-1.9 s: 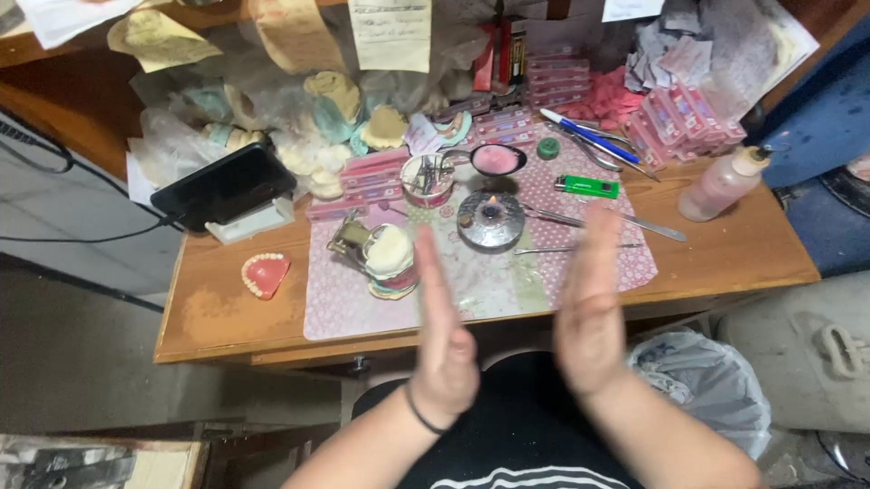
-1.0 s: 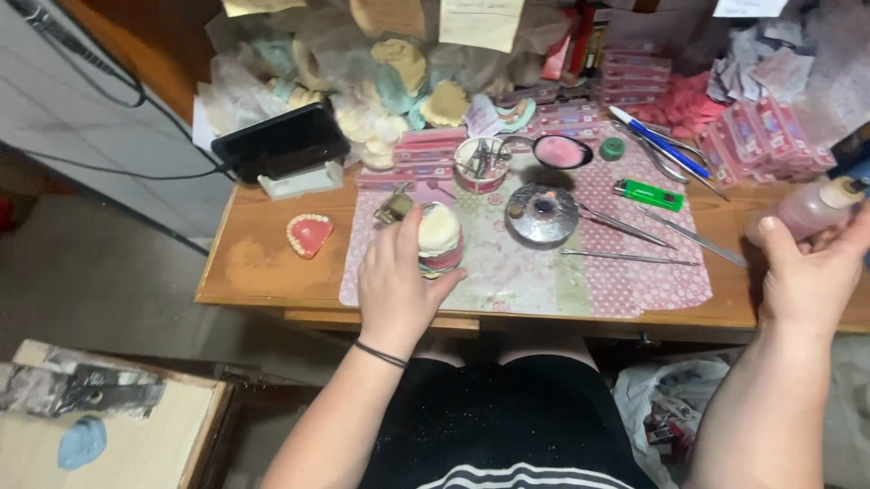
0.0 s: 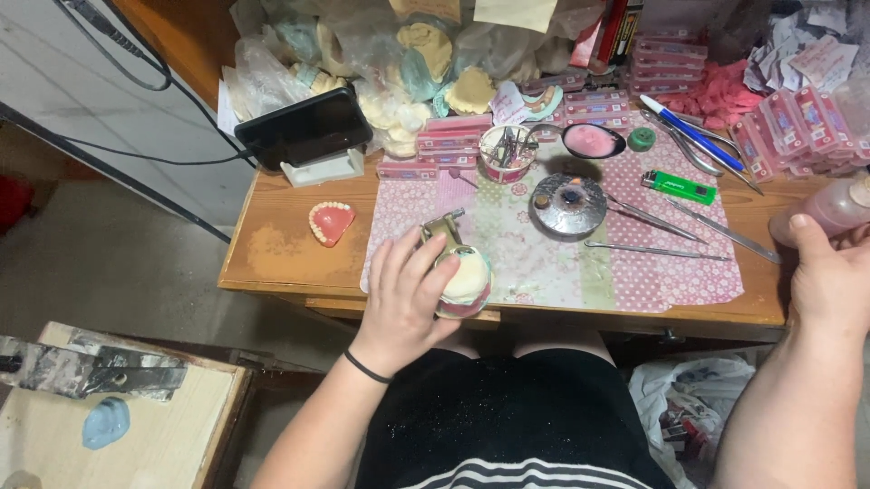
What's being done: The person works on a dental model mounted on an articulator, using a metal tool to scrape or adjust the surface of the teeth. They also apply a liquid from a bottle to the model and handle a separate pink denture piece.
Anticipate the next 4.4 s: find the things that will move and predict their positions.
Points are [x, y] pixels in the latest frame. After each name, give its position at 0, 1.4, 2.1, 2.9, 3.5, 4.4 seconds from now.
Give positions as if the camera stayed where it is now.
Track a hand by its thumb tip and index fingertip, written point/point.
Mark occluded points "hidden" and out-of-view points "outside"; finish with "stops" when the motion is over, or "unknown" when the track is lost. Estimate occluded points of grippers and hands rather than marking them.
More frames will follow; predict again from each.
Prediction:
dental model on articulator: [461, 278] [478, 266] [473, 269] [469, 265] [465, 244] [512, 247]
translucent pink bottle with nozzle: [826, 213] [556, 279] [556, 283] [555, 275] [737, 230] [578, 260]
left hand: [470, 316]/[454, 259] [469, 305]/[495, 212] [446, 295]/[489, 216] [438, 287]/[486, 212] [467, 299]/[460, 197] [540, 291]/[508, 199]
right hand: [797, 217]/[834, 198] [540, 313]/[562, 251] [538, 312]/[560, 257] [540, 303]/[562, 243] [714, 242]/[769, 214] [562, 290]/[587, 232]

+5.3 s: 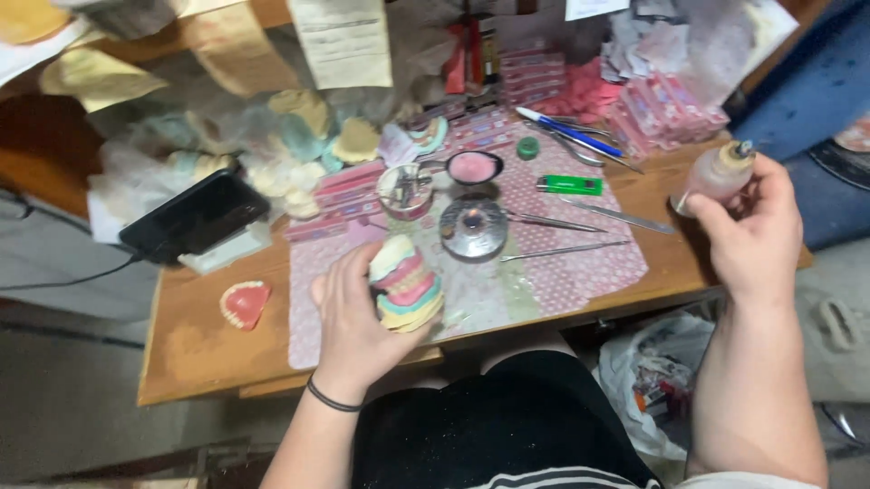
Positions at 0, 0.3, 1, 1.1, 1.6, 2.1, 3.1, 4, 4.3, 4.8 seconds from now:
translucent pink bottle with nozzle: [715, 178] [713, 175] [691, 188] stops
long metal wax carver: [568, 250] [568, 250] [559, 256] [559, 259] [490, 250] [494, 256] [493, 262] [493, 244] [493, 271] [494, 271]
left hand: [439, 318]/[381, 248] [436, 305]/[367, 248] [429, 308]/[363, 251] [429, 306]/[366, 250] [423, 305]/[360, 246] stops
right hand: [691, 196]/[731, 159] [700, 192]/[754, 144] [593, 268]/[578, 245] [576, 277]/[568, 264] [447, 258]/[462, 251] [435, 260]/[455, 256] [430, 266]/[450, 266] [436, 255]/[454, 254] [425, 269]/[443, 272] [428, 266]/[443, 270]

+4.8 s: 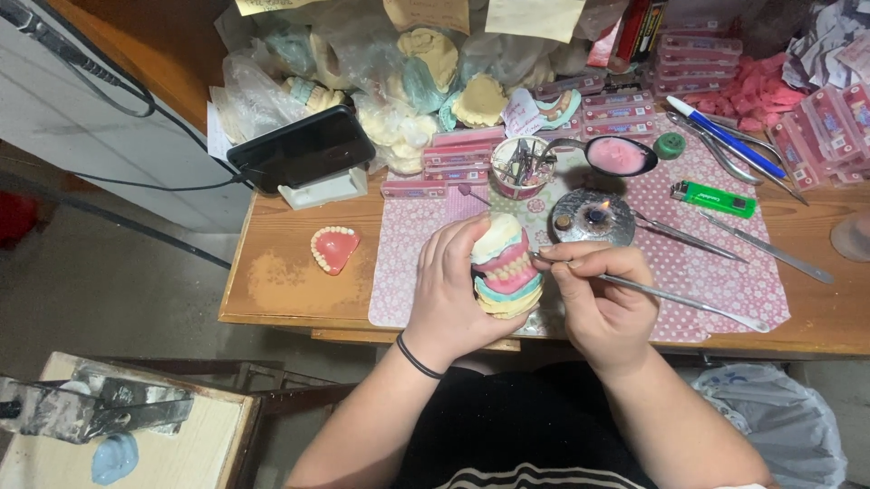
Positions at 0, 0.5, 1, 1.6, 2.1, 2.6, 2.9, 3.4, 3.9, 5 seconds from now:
long metal wax carver: [648, 291] [657, 274] [641, 251] [650, 243] [649, 243] [649, 242] [628, 277] [641, 301] [642, 304] [648, 265]
right hand: [558, 264]/[575, 272] [560, 259]/[582, 267] [567, 247]/[591, 251] [566, 250]/[589, 250] [563, 253]/[588, 251] [567, 248]/[592, 248] [554, 268]/[581, 272] [542, 268]/[568, 280] [545, 271]/[567, 280] [556, 259]/[583, 265]

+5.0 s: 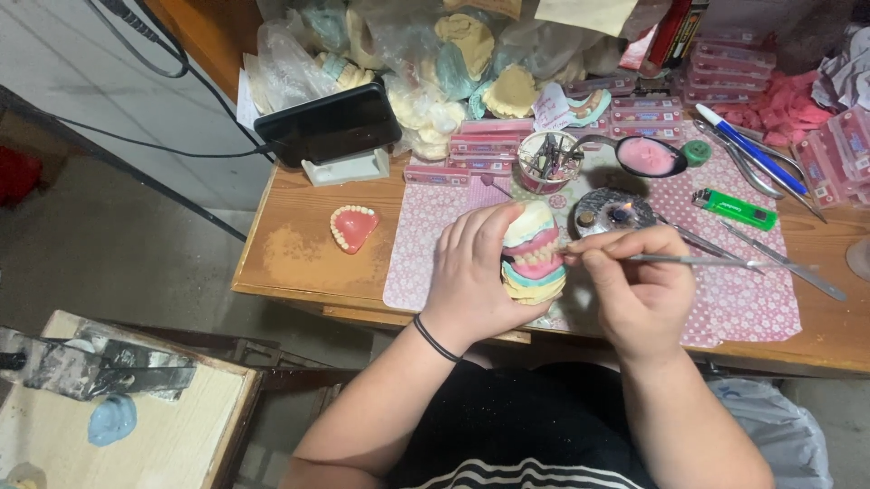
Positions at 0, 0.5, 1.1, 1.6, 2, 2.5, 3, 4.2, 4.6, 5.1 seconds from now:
long metal wax carver: [677, 259] [688, 254] [669, 290] [664, 291] [671, 285] [673, 287] [661, 303] [672, 287] [661, 293] [638, 317]
right hand: [583, 248]/[611, 256] [587, 242]/[614, 252] [580, 253]/[606, 265] [573, 249]/[596, 263] [579, 250]/[603, 262] [581, 248]/[603, 261] [569, 258]/[593, 269] [575, 252]/[599, 266] [563, 256]/[589, 267] [550, 259]/[573, 276]

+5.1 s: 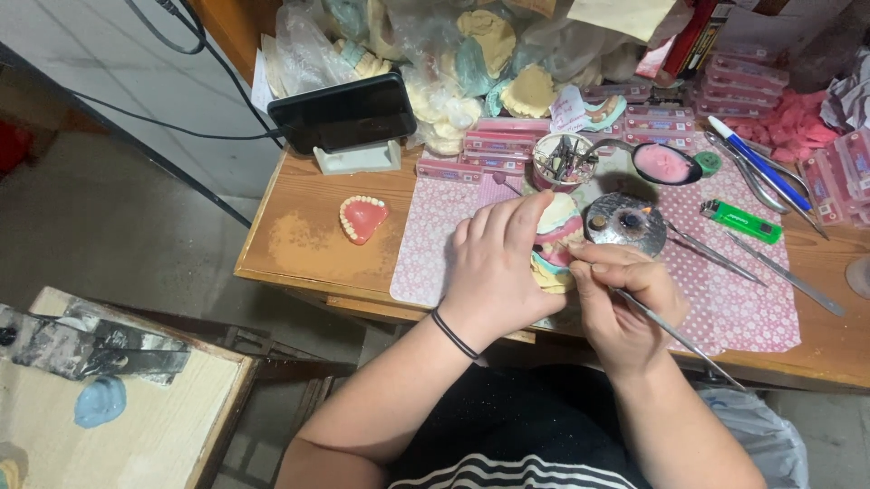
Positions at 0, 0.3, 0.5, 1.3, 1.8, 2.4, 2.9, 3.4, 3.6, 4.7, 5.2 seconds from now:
long metal wax carver: [655, 319] [656, 320] [662, 315] [669, 308] [667, 305] [642, 327] [653, 317] [653, 313] [663, 284] [861, 97] [684, 321]
left hand: [554, 288]/[547, 194] [554, 289]/[547, 195] [556, 291]/[549, 194] [572, 286]/[548, 196] [567, 287]/[548, 195] [559, 283]/[549, 193] [553, 291]/[549, 193] [549, 292]/[549, 195] [560, 289]/[547, 196] [566, 296]/[537, 212] [565, 297]/[538, 210]
right hand: [569, 258]/[591, 276] [566, 261]/[586, 277] [565, 261]/[586, 276] [578, 253]/[597, 272] [569, 255]/[592, 268] [560, 262]/[581, 278] [566, 260]/[585, 273] [572, 256]/[579, 275] [582, 257]/[603, 269] [712, 144]/[728, 142] [564, 307]/[586, 308]

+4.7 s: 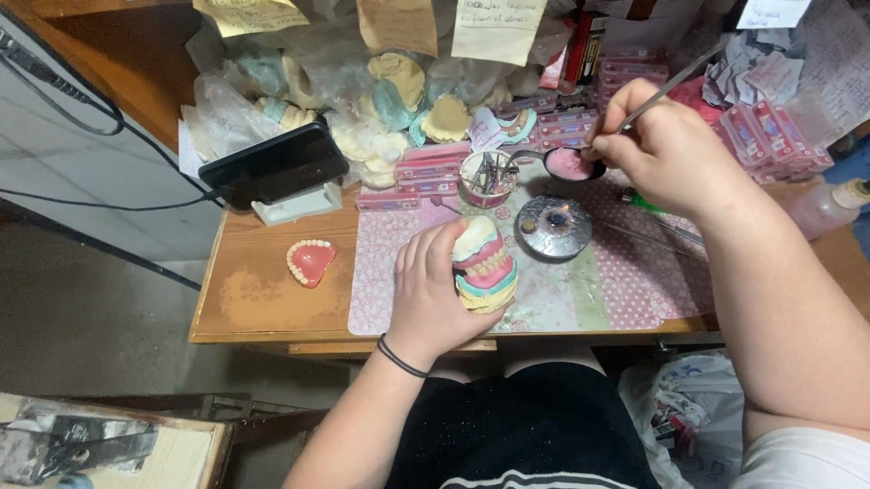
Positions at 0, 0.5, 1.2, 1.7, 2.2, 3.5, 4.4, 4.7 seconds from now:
dental model on articulator: [483, 265] [479, 262] [479, 266] [472, 264] [365, 241] [475, 268] [523, 282] [544, 283]
long metal wax carver: [658, 96] [577, 303] [659, 135] [709, 161] [495, 401] [836, 318] [683, 243] [683, 243]
left hand: [507, 299]/[463, 227] [505, 300]/[461, 225] [502, 297]/[459, 228] [498, 298]/[451, 226] [388, 255]/[309, 217] [504, 313]/[455, 223] [531, 343]/[516, 230] [547, 346]/[556, 226]
right hand: [601, 141]/[612, 137] [500, 310]/[519, 308] [618, 148]/[637, 137] [634, 134]/[661, 135] [444, 393]/[432, 309] [797, 287]/[788, 301] [836, 228]/outside [786, 222]/[844, 208]

